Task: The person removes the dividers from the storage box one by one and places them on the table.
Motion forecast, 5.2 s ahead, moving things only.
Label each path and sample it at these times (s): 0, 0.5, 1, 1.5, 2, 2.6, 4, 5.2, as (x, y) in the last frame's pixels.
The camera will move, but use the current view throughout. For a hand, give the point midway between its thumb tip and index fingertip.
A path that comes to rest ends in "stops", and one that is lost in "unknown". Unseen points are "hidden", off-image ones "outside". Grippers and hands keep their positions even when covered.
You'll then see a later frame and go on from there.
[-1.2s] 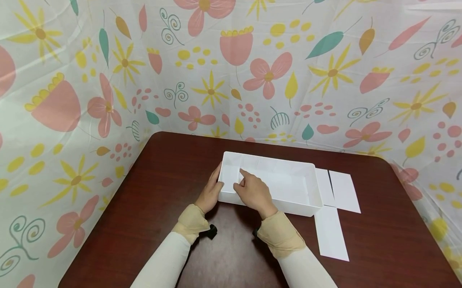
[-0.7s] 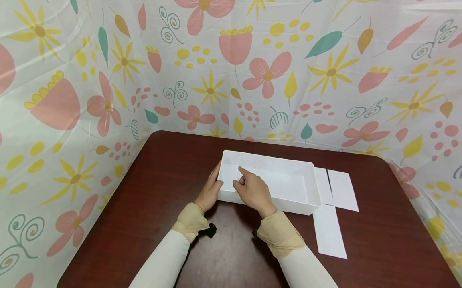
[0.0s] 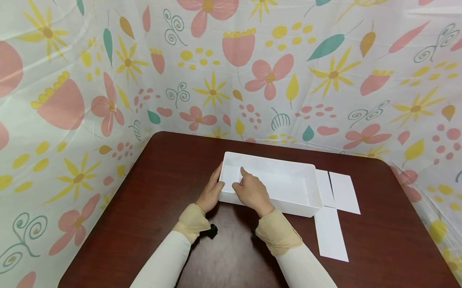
white rectangular divider panel: (240, 174) (241, 171) (243, 166) (254, 165) (266, 171) (298, 183) (361, 233) (354, 237)
right hand: (246, 175) (248, 171) (251, 165) (267, 165) (282, 172) (319, 187) (387, 239) (375, 242)

